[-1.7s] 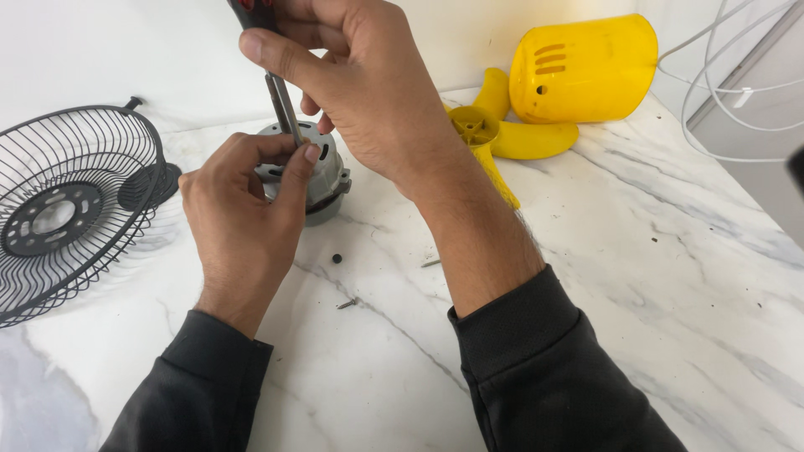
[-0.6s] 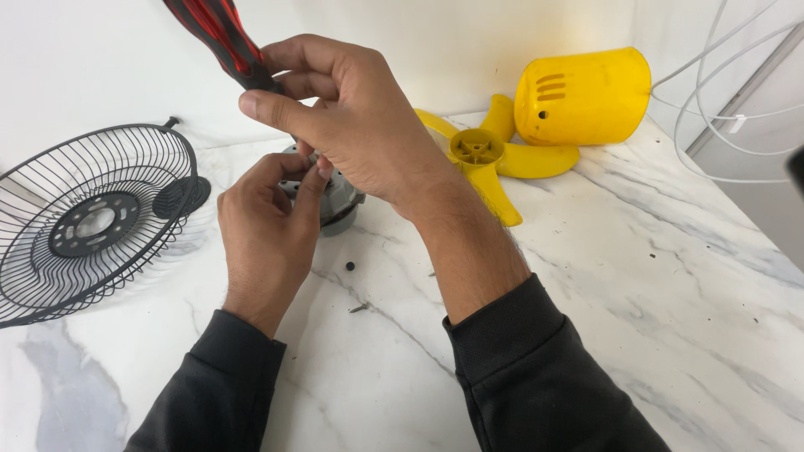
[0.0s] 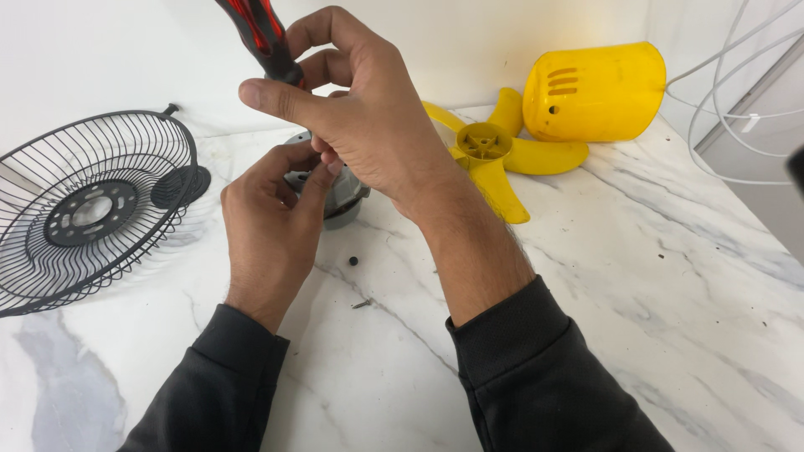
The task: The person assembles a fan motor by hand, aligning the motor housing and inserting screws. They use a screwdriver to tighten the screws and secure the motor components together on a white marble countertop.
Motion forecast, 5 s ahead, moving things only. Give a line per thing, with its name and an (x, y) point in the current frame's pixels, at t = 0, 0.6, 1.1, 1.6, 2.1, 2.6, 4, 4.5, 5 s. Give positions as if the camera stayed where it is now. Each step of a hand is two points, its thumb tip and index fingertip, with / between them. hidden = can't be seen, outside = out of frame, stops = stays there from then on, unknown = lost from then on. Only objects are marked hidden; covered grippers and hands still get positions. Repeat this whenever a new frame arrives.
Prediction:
red and black screwdriver: (286, 75) (273, 69) (294, 60) (288, 65) (260, 74) (302, 68) (293, 72) (305, 54) (306, 52)
left hand: (333, 164)/(326, 157) (330, 166)/(324, 149) (329, 162)/(323, 143) (325, 185)/(297, 153) (333, 185)/(305, 160) (336, 178)/(326, 167) stops
right hand: (249, 98)/(279, 61) (260, 84)/(264, 55) (276, 71)/(272, 62) (260, 83)/(269, 57) (254, 91)/(255, 58) (274, 80)/(298, 55) (261, 88)/(275, 55) (280, 69)/(291, 49) (285, 63)/(299, 53)

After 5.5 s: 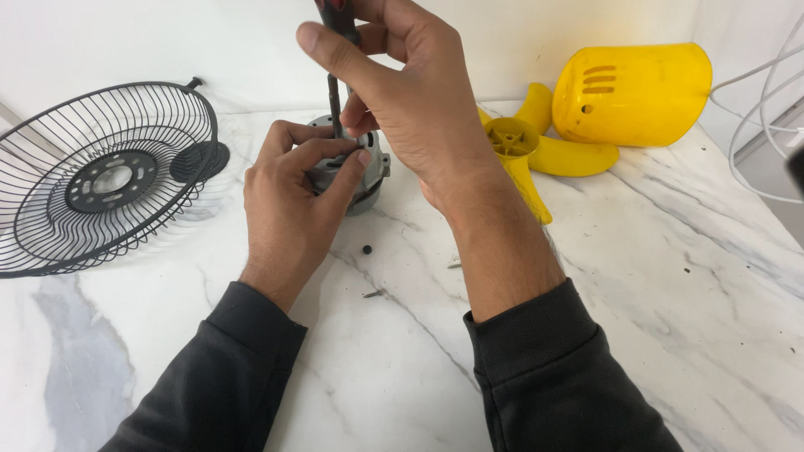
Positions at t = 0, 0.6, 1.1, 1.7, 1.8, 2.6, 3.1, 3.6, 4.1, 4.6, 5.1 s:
red and black screwdriver: (343, 35) (338, 38) (331, 43) (338, 30) (344, 26) (392, 62) (372, 84) (377, 77) (405, 66) (423, 67) (425, 64)
gray metal fan motor: (345, 168) (346, 168) (345, 168) (342, 166) (342, 167) (341, 160) (340, 158) (336, 156) (330, 157) stops
left hand: (366, 158)/(355, 147) (365, 158)/(355, 146) (366, 159)/(355, 149) (368, 166)/(350, 148) (370, 168)/(350, 150) (339, 162)/(332, 155) (335, 155)/(332, 152) (334, 162)/(316, 150) (345, 161)/(290, 134) (342, 162)/(277, 119) (323, 167)/(296, 119)
right hand: (311, 50)/(323, 35) (319, 54)/(324, 31) (303, 60)/(316, 32) (316, 48)/(325, 40) (319, 40)/(333, 34) (379, 70)/(382, 78) (359, 90)/(358, 96) (365, 84)/(363, 95) (396, 70)/(391, 78) (422, 65)/(412, 72) (423, 63)/(413, 74)

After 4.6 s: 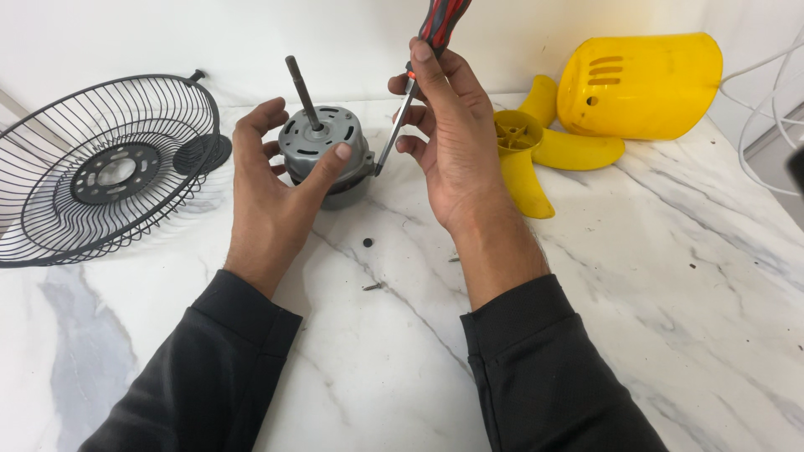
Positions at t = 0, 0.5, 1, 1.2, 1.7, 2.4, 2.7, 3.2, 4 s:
red and black screwdriver: (421, 58) (423, 54) (428, 51) (431, 40) (369, 15) (348, 17) (343, 14) (325, 18) (335, 18)
left hand: (341, 155)/(277, 112) (322, 159)/(296, 112) (334, 162)/(311, 111) (307, 171)/(291, 121) (315, 170)/(327, 151) (328, 160)/(342, 150) (328, 157)/(332, 147) (330, 162)/(333, 152) (327, 169)/(330, 159)
right hand: (418, 55)/(411, 63) (420, 54)/(412, 66) (434, 51)/(418, 49) (439, 37)/(420, 37) (359, 15)/(351, 21) (325, 19)/(332, 15) (323, 30)/(324, 22) (305, 31)/(331, 27) (323, 19)/(337, 11)

